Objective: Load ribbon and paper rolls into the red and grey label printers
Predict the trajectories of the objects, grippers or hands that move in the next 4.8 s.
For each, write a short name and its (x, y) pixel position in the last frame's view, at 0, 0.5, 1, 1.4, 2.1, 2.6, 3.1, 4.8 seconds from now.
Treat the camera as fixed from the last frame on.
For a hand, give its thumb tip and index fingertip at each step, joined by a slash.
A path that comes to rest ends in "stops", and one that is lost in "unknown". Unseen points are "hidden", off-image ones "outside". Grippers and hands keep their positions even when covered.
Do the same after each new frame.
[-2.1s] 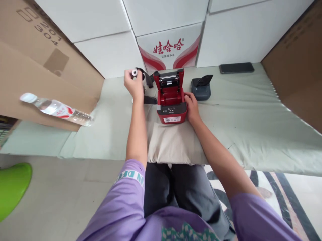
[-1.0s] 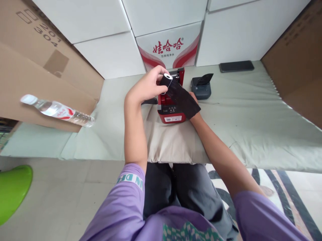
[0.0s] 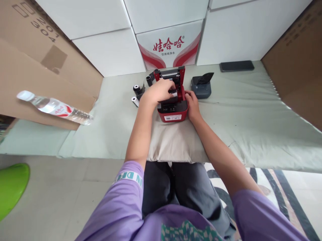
red label printer: (173, 106) (172, 105) (173, 105) (173, 105) (173, 103) (173, 103) (173, 101) (176, 72)
left hand: (171, 96)/(176, 93) (177, 98)/(174, 102) (168, 97)/(167, 99) (169, 92)/(171, 91) (173, 85)/(171, 93) (170, 96)/(169, 98) (166, 82)/(167, 86) (167, 72)/(169, 67)
right hand: (186, 92)/(183, 92) (186, 92)/(182, 92) (185, 92)/(181, 83) (185, 93)/(181, 84) (184, 94)/(181, 82) (184, 93)/(179, 83) (183, 93)/(181, 81) (173, 85)/(183, 65)

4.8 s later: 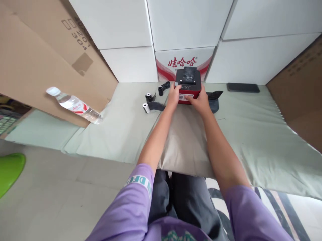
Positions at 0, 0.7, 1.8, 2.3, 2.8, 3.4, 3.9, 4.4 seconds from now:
grey label printer: (213, 102) (213, 102) (197, 104) (182, 114) (182, 116) stops
left hand: (180, 84)/(181, 80) (175, 76)/(175, 70) (176, 102)/(182, 98) (172, 104)/(176, 111) (174, 107)/(177, 106) (173, 107)/(177, 105) (173, 109)/(176, 107) (173, 110)/(175, 108)
right hand: (184, 96)/(195, 80) (190, 91)/(200, 80) (188, 112)/(213, 91) (175, 125)/(193, 105) (175, 126)/(193, 107) (174, 126)/(189, 107) (180, 132)/(190, 101) (180, 131)/(191, 98)

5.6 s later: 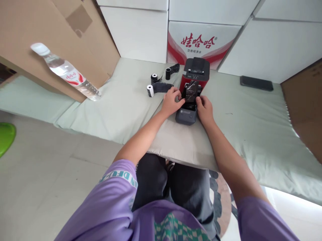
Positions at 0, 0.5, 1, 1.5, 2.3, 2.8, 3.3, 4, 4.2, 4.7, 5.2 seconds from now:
black ribbon roll: hidden (191, 105) (193, 105) (190, 95) (183, 75) (150, 54) (140, 71) (144, 78) stops
black ribbon roll: (154, 79) (154, 79) (154, 79) (154, 79) (154, 79) (154, 79) (154, 79) (154, 79) (154, 79) (152, 61) (193, 89)
left hand: (183, 98)/(180, 100) (185, 103)/(186, 104) (186, 105)/(191, 105) unknown
right hand: (198, 95)/(195, 99) (200, 94)/(198, 94) (203, 93)/(200, 95) stops

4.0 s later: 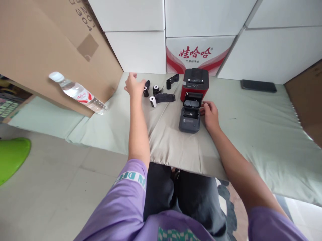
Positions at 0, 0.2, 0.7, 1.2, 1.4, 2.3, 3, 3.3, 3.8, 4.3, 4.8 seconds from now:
black ribbon roll: (156, 90) (156, 90) (153, 76) (193, 99) (194, 111) (194, 111) hidden hidden hidden hidden hidden
left hand: (145, 82)/(140, 74) (153, 83)/(152, 79) (158, 76)/(155, 74) (189, 101)/(192, 95) (189, 113)/(197, 108) (187, 111)/(194, 108) unknown
right hand: (203, 103)/(202, 103) (203, 102)/(202, 103) (203, 102)/(201, 104) (203, 102)/(201, 104) (203, 101)/(201, 104) (204, 101)/(201, 104) (203, 103)/(200, 100) (201, 106)/(199, 96) (199, 105)/(196, 106) (195, 111)/(194, 106) (198, 110)/(196, 106)

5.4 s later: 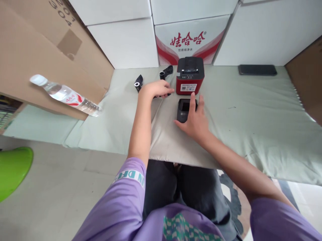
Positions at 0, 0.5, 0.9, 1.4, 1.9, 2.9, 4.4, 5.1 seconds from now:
red label printer: (190, 76) (190, 76) (190, 76) (190, 76) (190, 75) (190, 106) (192, 102) (193, 104)
grey label printer: (185, 111) (199, 100) (220, 92) (222, 90) (224, 93) stops
left hand: (175, 92)/(170, 96) (170, 86)/(168, 89) (167, 88)/(166, 84) (174, 83)/(178, 76) (184, 74)/(182, 69) unknown
right hand: (172, 120)/(191, 93) (189, 108)/(215, 78) (211, 93)/(239, 72) (210, 93)/(236, 75) (187, 83)/(199, 70) (201, 101)/(205, 91) (204, 96)/(201, 86) (203, 96)/(200, 85)

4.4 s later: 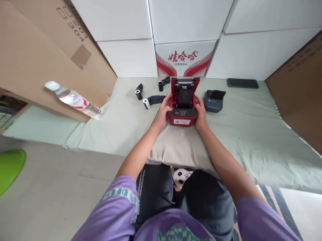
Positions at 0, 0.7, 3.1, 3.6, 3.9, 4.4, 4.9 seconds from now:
black ribbon roll: (184, 101) (184, 101) hidden hidden (150, 88) (151, 91) (151, 91)

